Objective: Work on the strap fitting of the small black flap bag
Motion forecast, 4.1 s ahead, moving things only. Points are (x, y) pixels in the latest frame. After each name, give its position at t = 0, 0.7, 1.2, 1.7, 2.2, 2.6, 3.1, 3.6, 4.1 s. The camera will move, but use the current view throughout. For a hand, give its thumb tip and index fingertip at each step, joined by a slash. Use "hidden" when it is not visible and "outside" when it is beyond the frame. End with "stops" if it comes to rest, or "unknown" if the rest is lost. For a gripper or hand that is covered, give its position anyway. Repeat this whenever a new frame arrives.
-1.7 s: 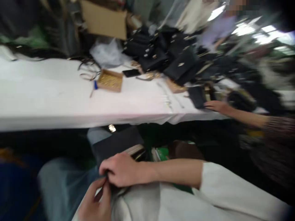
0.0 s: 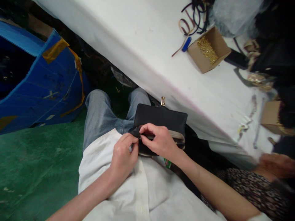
small black flap bag: (161, 130) (161, 130) (161, 131) (161, 130) (164, 131) (164, 133) (180, 144) (184, 154) (183, 152)
left hand: (135, 142)/(139, 145) (135, 143)/(139, 147) (135, 143)/(139, 147) (136, 143)/(139, 145) (138, 143)/(141, 145) (137, 144)/(138, 134) (152, 143)/(149, 150) (158, 145)/(154, 151) (160, 150)/(161, 153)
right hand: (143, 136)/(141, 135) (144, 138)/(142, 138) (144, 139)/(143, 139) (147, 139)/(143, 139) (148, 143)/(142, 138) (147, 142)/(140, 138) (159, 144)/(154, 137) (163, 146)/(159, 139) (162, 145)/(157, 141)

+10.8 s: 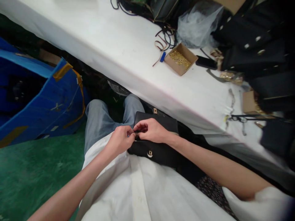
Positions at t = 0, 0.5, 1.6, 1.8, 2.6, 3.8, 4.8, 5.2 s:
right hand: (139, 136)/(134, 132) (137, 135)/(133, 133) (135, 138)/(132, 133) (136, 138)/(133, 132) (136, 139)/(135, 133) (140, 139)/(135, 137) (140, 140)/(139, 138) (140, 142)/(139, 143)

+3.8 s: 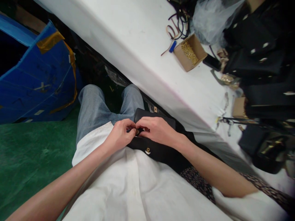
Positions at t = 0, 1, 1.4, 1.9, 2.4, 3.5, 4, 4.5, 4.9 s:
right hand: (142, 133)/(138, 131) (144, 134)/(143, 132) (143, 136)/(141, 137) (142, 135)/(141, 137) (141, 135)/(139, 136) (143, 135)/(143, 138) (145, 133)/(146, 138) stops

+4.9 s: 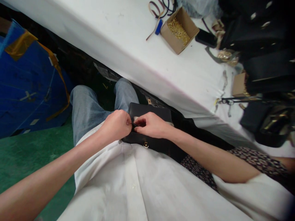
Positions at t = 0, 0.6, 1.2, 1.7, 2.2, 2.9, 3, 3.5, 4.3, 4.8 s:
left hand: (129, 126)/(131, 129) (129, 126)/(131, 129) (127, 128)/(130, 131) (129, 130)/(128, 137) (128, 126)/(130, 130) (127, 127)/(133, 128) (128, 127)/(133, 128) (129, 127)/(133, 129) (127, 123)/(134, 118) (131, 123)/(134, 121)
right hand: (138, 130)/(139, 132) (135, 130)/(135, 130) (136, 131)/(134, 132) (134, 132)/(133, 132) (135, 130)/(135, 131) (134, 133)/(133, 133) (134, 132)/(133, 133) (132, 130)/(135, 133) (133, 129)/(134, 129) (137, 126)/(137, 129)

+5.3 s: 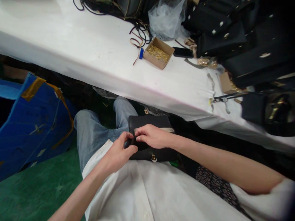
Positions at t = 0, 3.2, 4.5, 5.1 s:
small black flap bag: (152, 139) (161, 138) (145, 144) (141, 145)
left hand: (136, 146)/(135, 140) (154, 141)/(150, 141) (127, 146)/(129, 146) (123, 147)/(130, 141)
right hand: (138, 140)/(137, 143) (151, 150)/(152, 150) (134, 146)/(131, 144) (131, 146)/(132, 141)

